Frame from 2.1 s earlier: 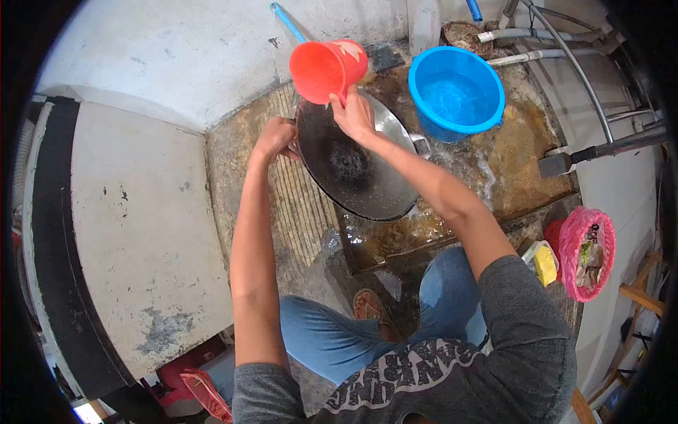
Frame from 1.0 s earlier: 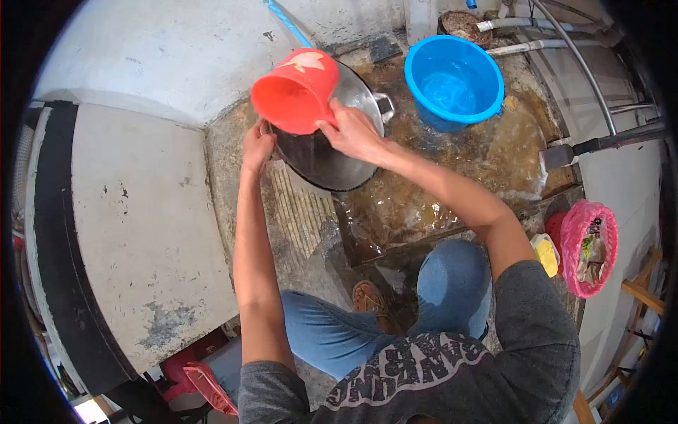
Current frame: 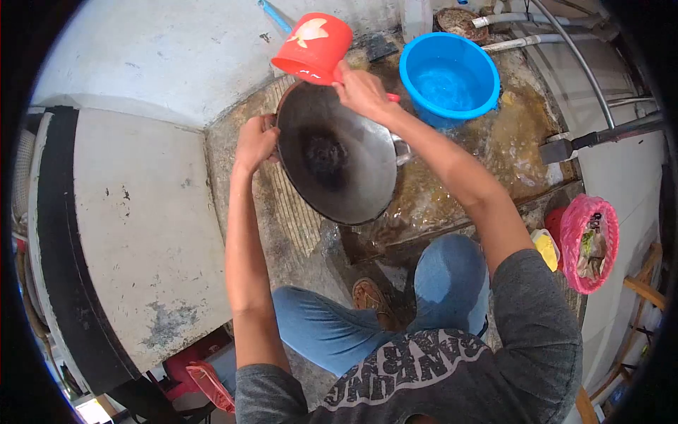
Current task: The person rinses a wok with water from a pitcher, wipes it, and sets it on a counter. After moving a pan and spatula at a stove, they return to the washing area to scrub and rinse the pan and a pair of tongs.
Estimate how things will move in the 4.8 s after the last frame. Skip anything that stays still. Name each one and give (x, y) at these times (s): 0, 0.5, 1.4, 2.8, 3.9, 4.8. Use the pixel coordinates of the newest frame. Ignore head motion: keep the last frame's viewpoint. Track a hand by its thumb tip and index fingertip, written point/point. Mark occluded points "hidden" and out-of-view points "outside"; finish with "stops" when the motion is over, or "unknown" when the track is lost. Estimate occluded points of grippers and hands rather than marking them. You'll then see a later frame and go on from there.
large metal wok with black underside: (335, 152) (307, 122) (344, 148) (292, 112) (260, 135) hidden
red plastic water pitcher: (314, 49) (443, 41) (331, 32) (382, 67) (447, 79) (447, 79)
left hand: (276, 128)/(281, 124) (243, 129)/(242, 107) (293, 108)/(306, 91) (226, 107)/(227, 114) (300, 168)/(300, 127) unknown
right hand: (337, 84)/(344, 72) (456, 72)/(459, 63) (357, 68)/(360, 62) (412, 107)/(414, 97) (367, 164)/(364, 168) unknown

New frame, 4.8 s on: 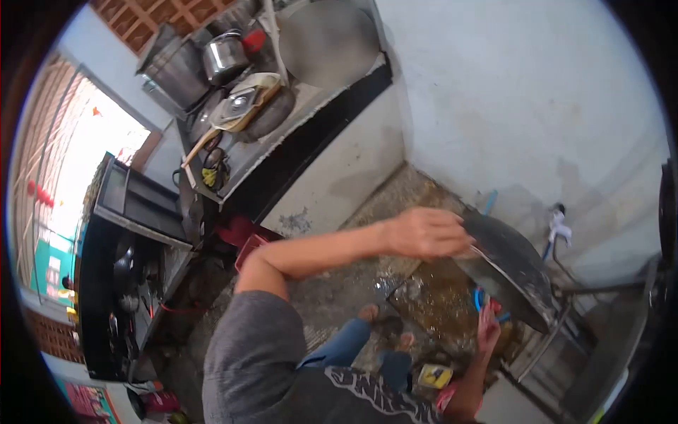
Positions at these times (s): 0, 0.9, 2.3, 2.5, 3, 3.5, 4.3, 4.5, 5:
large metal wok with black underside: (506, 267) (397, 210) (201, 108) (200, 111) (201, 117) (199, 114) (196, 110) stops
left hand: (452, 244)/(466, 236) (319, 164)/(318, 153) (180, 184)/(178, 181) (180, 184)/(178, 181) (179, 185)/(175, 181) (213, 239)/(212, 240) (260, 388)/(259, 384) (251, 395)/(250, 392) (250, 408)/(251, 408)
right hand: (494, 318)/(494, 302) (496, 252)/(484, 240) (221, 71)/(218, 70) (217, 75)/(214, 75) (220, 82)/(219, 83) (412, 201)/(410, 191) (364, 270)/(368, 271) (316, 268)/(319, 269) (252, 310)/(260, 308)

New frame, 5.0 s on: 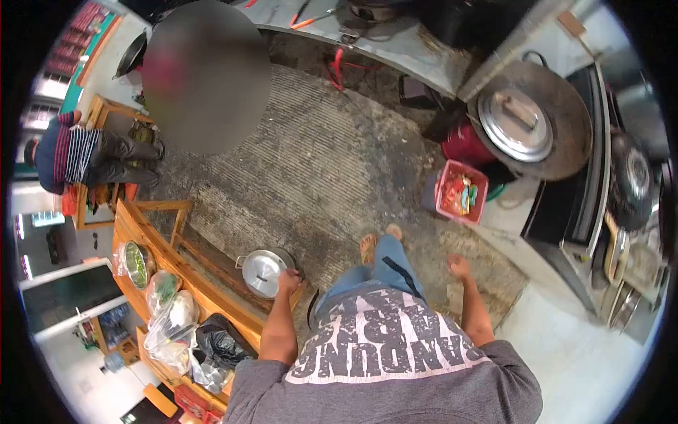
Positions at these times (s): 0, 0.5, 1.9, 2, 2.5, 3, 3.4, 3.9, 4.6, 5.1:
long metal spatula: hidden hidden hidden hidden (161, 2) (161, 2) (161, 2) (161, 1) outside outside
left hand: (298, 278)/(297, 274) (268, 227)/(268, 223) (172, 109)/(175, 112) (167, 118)/(170, 121) (144, 62)/(144, 66) (138, 20)/(138, 23) (144, 15)/(143, 14) (153, 11)/(154, 13) (147, 7)/(146, 9) (139, 15)/(138, 18)
right hand: (449, 258)/(449, 260) (418, 180)/(422, 181) (244, 34)/(250, 34) (239, 36)/(244, 37) (218, 82)/(222, 85) (198, 31)/(204, 27) (166, 17)/(171, 17) (154, 7)/(156, 9) outside outside

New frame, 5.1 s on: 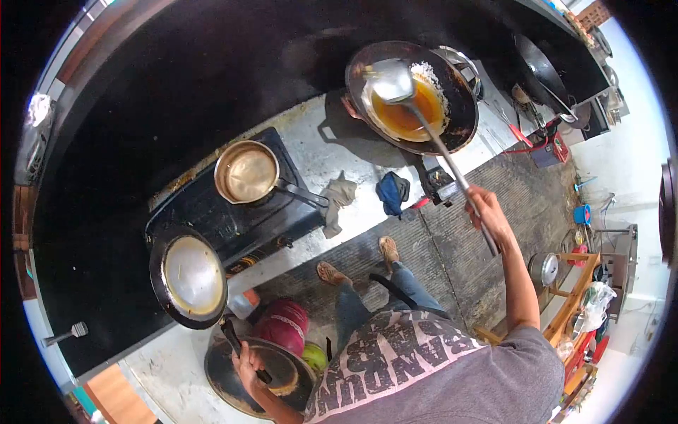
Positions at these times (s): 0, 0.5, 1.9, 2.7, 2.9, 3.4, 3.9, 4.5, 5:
small black frying pan with silver center: (190, 277) (306, 268) (523, 186) (527, 166) (530, 167) (561, 172) (587, 178) (600, 188) (595, 189)
long metal spatula: (434, 143) (461, 121) (464, 132) (464, 132) (464, 132) hidden hidden hidden hidden
metal tongs with orange grips: (516, 119) (516, 119) (516, 119) (525, 122) (544, 134) (591, 193) (603, 212) (604, 223) (604, 217)
left hand: (244, 342)/(245, 345) (367, 335)/(363, 341) (529, 226)/(525, 227) (534, 192)/(531, 193) (538, 189)/(536, 190) (572, 187)/(569, 186) (594, 184)/(592, 183) (606, 191)/(605, 190) (602, 191)/(602, 190)
right hand: (471, 193)/(462, 192) (487, 157)/(483, 142) (538, 158)/(540, 157) (524, 132)/(526, 131) (545, 148)/(545, 147) (589, 205)/(587, 204) (600, 217)/(599, 219) (603, 224)/(601, 224) (604, 219)/(602, 218)

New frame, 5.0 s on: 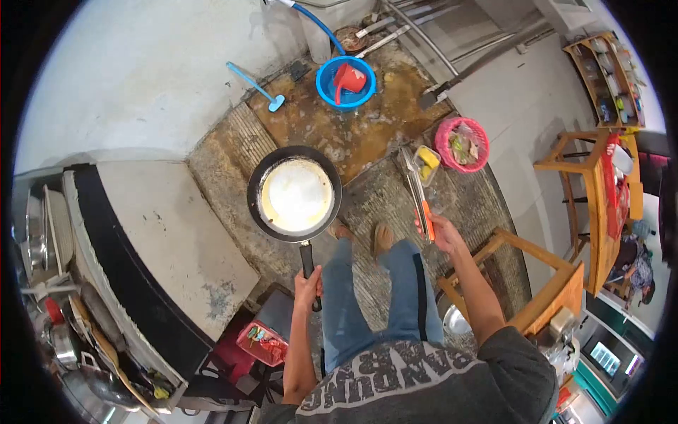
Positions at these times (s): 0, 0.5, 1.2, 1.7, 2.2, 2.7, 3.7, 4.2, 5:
red plastic water pitcher: (351, 78) (351, 78) (351, 78) (351, 78) (351, 78) (348, 78) (335, 100) (318, 106) (312, 99)
small black frying pan with silver center: (295, 194) (294, 142) (291, 136) (283, 125) (307, 128) (307, 129) (305, 127) (308, 131) (317, 132)
metal tongs with orange grips: (417, 196) (378, 140) (365, 131) stops
left hand: (321, 267)/(319, 275) (312, 177)/(316, 185) (309, 158)/(313, 163) (298, 150)/(302, 156) (312, 151)/(315, 160) (321, 152)/(320, 162) (321, 147)/(320, 155) (321, 150)/(319, 157) (325, 154)/(322, 160)
right hand: (429, 213)/(419, 210) (386, 154)/(388, 147) (372, 138)/(374, 123) (334, 91)/(340, 91) (412, 134)/(412, 135) (335, 90)/(335, 93) (355, 113)/(348, 108) (339, 121)/(333, 113) (330, 115)/(325, 106)

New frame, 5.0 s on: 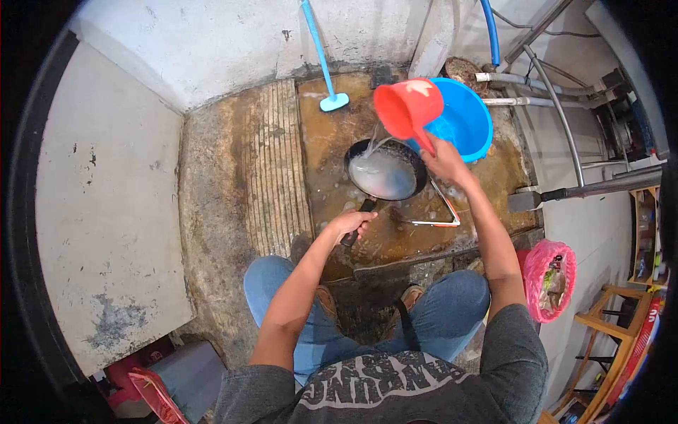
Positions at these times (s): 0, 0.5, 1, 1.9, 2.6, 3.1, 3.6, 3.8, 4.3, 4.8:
red plastic water pitcher: (408, 107) (464, 131) stops
small black frying pan with silver center: (385, 170) (382, 155) (377, 155) (370, 149) (370, 152) (368, 152) (370, 165) (370, 165) stops
yellow sponge: hidden hidden (513, 285) hidden (494, 294) (497, 290) (501, 285) (496, 294) (498, 287) (516, 297)
left hand: (377, 214)/(368, 221) (354, 219)/(345, 229) (338, 218)/(329, 210) (336, 214)/(327, 213) (341, 214)/(333, 215) (344, 214)/(338, 217) (353, 212)/(350, 217) (354, 214)/(352, 217) (356, 219)/(352, 223) (351, 225)/(348, 225)
right hand: (426, 152)/(423, 132) (481, 163)/(482, 169) (493, 299)/(513, 280) (494, 287)/(498, 284) (490, 292)/(499, 286) (500, 290)/(500, 286) (494, 293)/(505, 276) (492, 291)/(503, 275) (500, 286)/(502, 284) (508, 306)/(526, 295)

